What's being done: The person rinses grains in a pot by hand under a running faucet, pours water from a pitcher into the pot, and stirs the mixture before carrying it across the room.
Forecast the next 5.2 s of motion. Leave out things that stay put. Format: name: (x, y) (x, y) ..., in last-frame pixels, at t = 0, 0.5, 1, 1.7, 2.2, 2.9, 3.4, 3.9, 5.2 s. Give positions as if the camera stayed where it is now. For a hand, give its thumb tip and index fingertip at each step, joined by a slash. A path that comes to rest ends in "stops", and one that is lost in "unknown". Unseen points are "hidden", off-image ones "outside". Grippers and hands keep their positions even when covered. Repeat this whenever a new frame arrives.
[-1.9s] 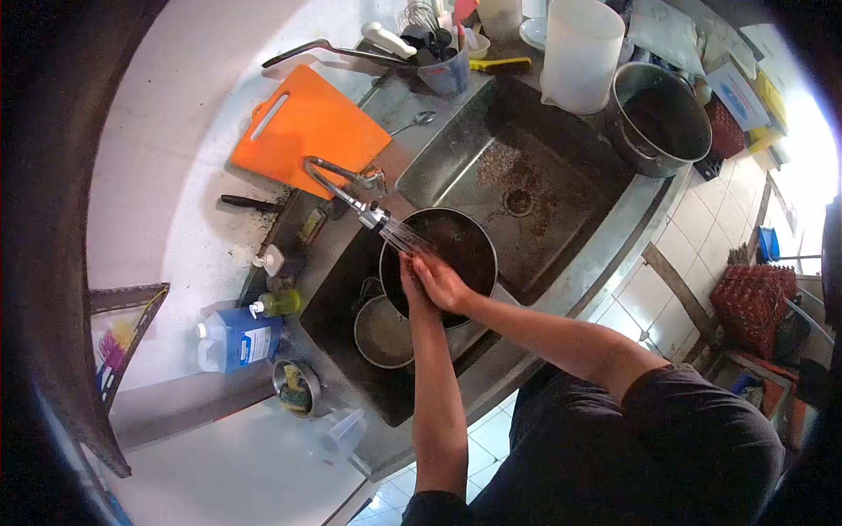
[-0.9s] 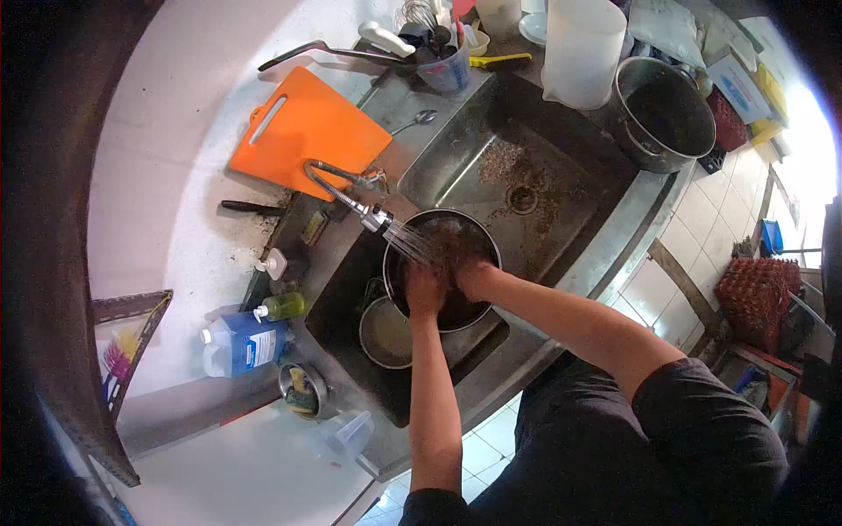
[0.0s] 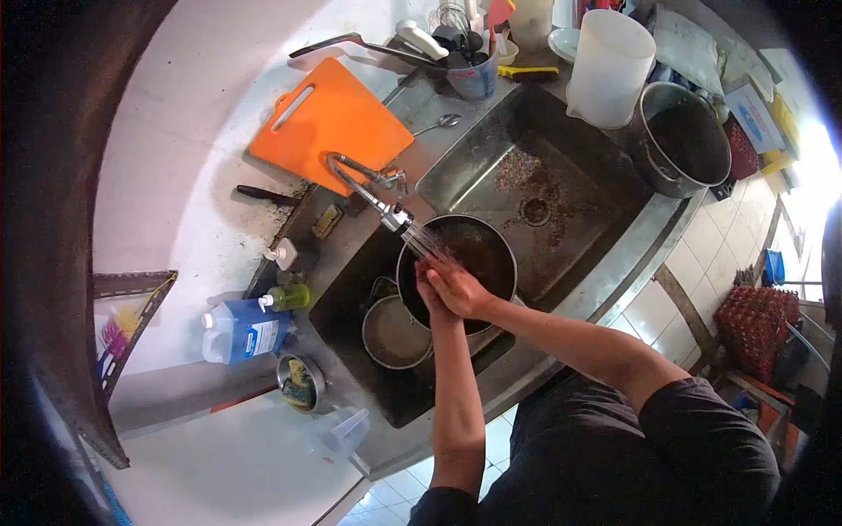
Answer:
reddish-brown grains: (438, 267) (429, 267) (455, 267) (442, 264) (436, 261) (460, 269) (452, 278) (435, 262) (459, 285)
left hand: (425, 258)/(436, 248) (413, 258)/(427, 252) (446, 249)/(441, 244) (418, 256)/(436, 247) (416, 258)/(435, 250) (449, 263)/(445, 254) (435, 256)/(449, 259) (416, 259)/(433, 248) (439, 255)/(435, 251)
right hand: (438, 262)/(434, 255) (426, 270)/(419, 255) (467, 275)/(454, 256) (436, 261)/(434, 258) (432, 259)/(426, 250) (479, 295)/(472, 283) (439, 269)/(437, 271) (434, 257)/(431, 242) (458, 260)/(449, 244)

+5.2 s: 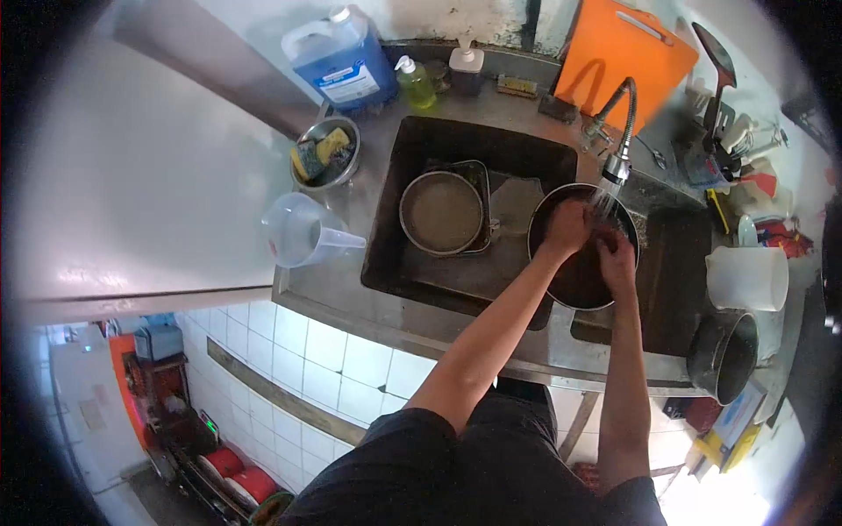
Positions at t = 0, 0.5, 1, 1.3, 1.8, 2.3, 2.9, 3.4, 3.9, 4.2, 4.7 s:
metal pot with dark interior: (583, 246) (583, 246) (583, 246) (586, 249) (585, 256) (592, 294) (597, 317) (590, 312) (587, 309) stops
chrome gooseneck faucet: (626, 131) (626, 131) (626, 131) (626, 128) (595, 109) stops
reddish-brown grains: (585, 256) (579, 305) stops
left hand: (589, 220)/(586, 213) (592, 194)/(605, 196) (579, 194)/(582, 178) (639, 166)/(629, 149) (572, 179)/(561, 152) (523, 249)/(547, 237) (536, 267)/(559, 260) (524, 256)/(537, 256) (524, 249)/(546, 252) (521, 253)/(545, 251) (516, 251)/(539, 247)
right hand: (597, 241)/(602, 224) (596, 229)/(602, 219) (645, 263)/(660, 254) (633, 267)/(616, 248) (627, 283)/(626, 253) (632, 320)/(634, 290) (639, 344)/(646, 316) (632, 343)/(645, 316) (628, 344)/(644, 316) (625, 343)/(642, 316) (620, 339)/(642, 315)

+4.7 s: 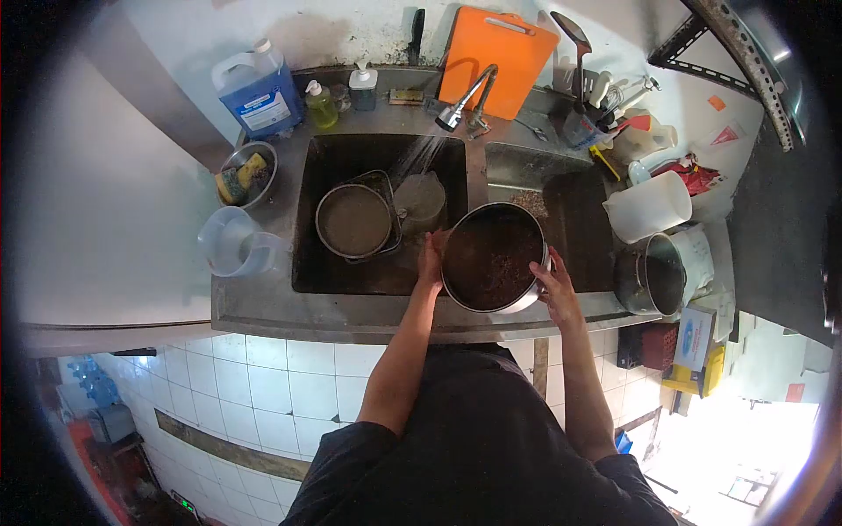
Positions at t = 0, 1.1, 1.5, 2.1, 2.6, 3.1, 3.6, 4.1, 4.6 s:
left hand: (425, 230)/(445, 224) (419, 232)/(437, 228) (420, 234)/(442, 230) (423, 237)/(445, 233) (425, 241)/(443, 238) (431, 241)/(448, 242) (443, 243)/(459, 247) (436, 245)/(453, 246) (429, 245)/(445, 244)
right hand: (534, 263)/(551, 249) (519, 262)/(543, 245) (513, 263)/(542, 242) (513, 262)/(542, 240) (514, 264)/(542, 240) (510, 267)/(540, 242) (528, 270)/(552, 252) (522, 269)/(551, 249) (516, 270)/(551, 248)

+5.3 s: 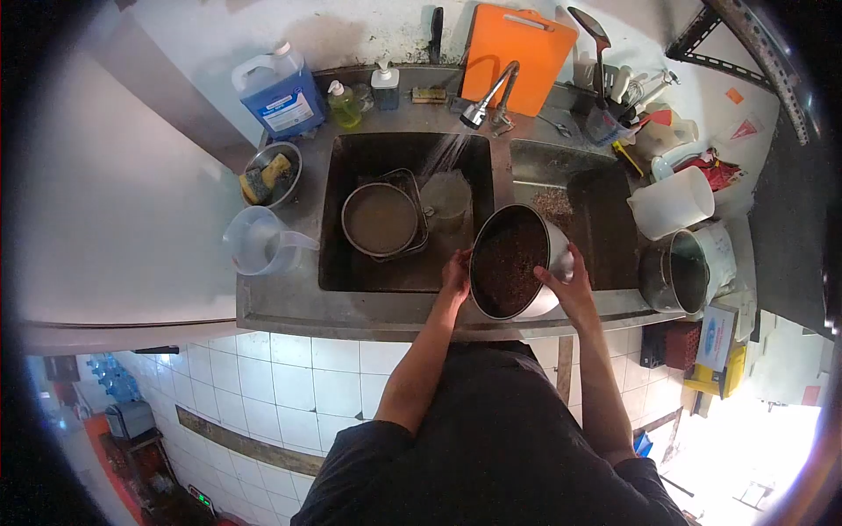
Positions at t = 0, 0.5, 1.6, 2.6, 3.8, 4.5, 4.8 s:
right hand: (536, 270)/(573, 242) (534, 272)/(572, 242) (532, 274)/(571, 242) (531, 273)/(574, 242) (523, 273)/(568, 239) stops

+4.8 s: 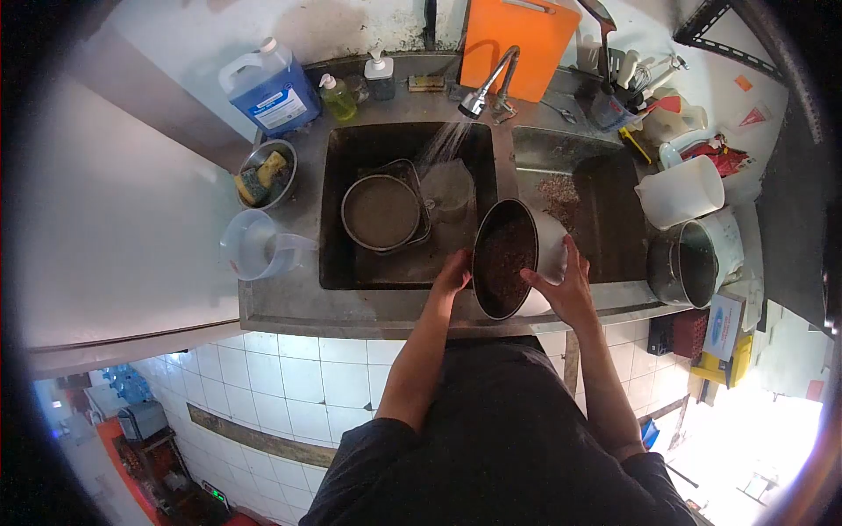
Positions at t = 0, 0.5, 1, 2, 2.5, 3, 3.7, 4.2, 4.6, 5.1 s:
metal pot with dark interior: (517, 259) (515, 259) (514, 257) (536, 260) (531, 227) (537, 207) (533, 210) (528, 199) (529, 188) (529, 188)
chrome gooseneck faucet: (491, 79) (491, 79) (491, 79) (491, 79) (491, 79) (491, 79) (526, 95) (520, 93) stops
reddish-brown grains: (503, 263) (503, 263) (503, 263) (503, 263) (516, 204) (522, 197) (513, 207) (510, 193) (496, 199) (494, 204)
left hand: (460, 252)/(475, 250) (465, 248)/(477, 246) (469, 245)/(485, 246) (509, 217)/(516, 214) (525, 215)/(527, 205) (527, 202)/(527, 195) (527, 211)/(535, 202) (529, 195)/(541, 191) (523, 221)/(526, 209) (526, 224)/(531, 202)
right hand: (524, 275)/(572, 233) (520, 273)/(569, 232) (517, 272)/(566, 228) (553, 299)/(559, 296) (553, 254)/(558, 246) (545, 148)/(558, 137) (520, 108)/(521, 106) (517, 111)/(519, 110) (516, 160)/(514, 151) (508, 182)/(495, 171)

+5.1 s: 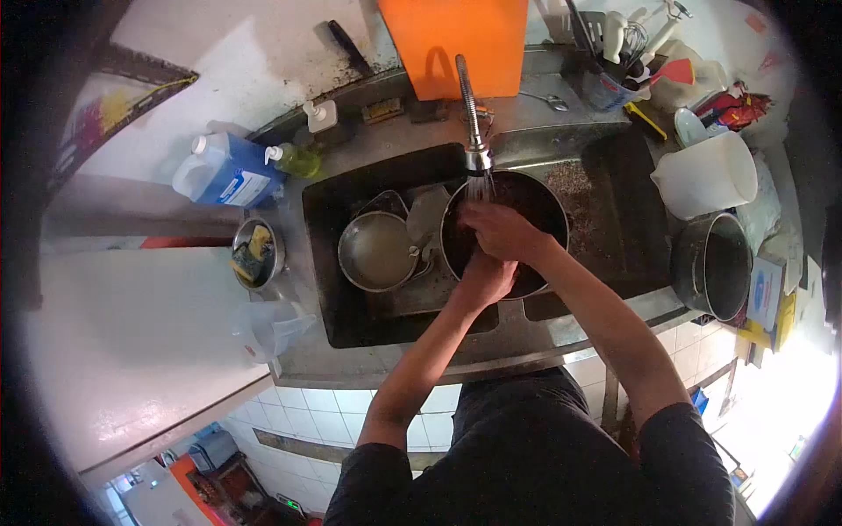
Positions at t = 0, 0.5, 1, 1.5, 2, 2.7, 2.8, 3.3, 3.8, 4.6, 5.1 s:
reddish-brown grains: (487, 230) (501, 225) (499, 220) (499, 225) (496, 224) (503, 223) (502, 224) (504, 223) (502, 210) (495, 228) (501, 205)
left hand: (511, 270)/(515, 242) (492, 221)/(480, 187) (497, 219)/(487, 189) (498, 227)/(487, 193) (493, 237)/(488, 208) (497, 216)/(490, 197) (494, 233)/(490, 200) (496, 198)/(511, 197) (494, 195)/(515, 193) (499, 210)/(483, 205) (483, 193)/(498, 192)
right hand: (482, 230)/(465, 219) (513, 235)/(508, 202) (507, 231)/(503, 197) (505, 230)/(510, 199) (505, 236)/(508, 216) (508, 231)/(511, 197) (519, 237)/(511, 200) (517, 200)/(506, 208) (502, 204)/(494, 193) (498, 221)/(504, 207) (495, 217)/(496, 192)

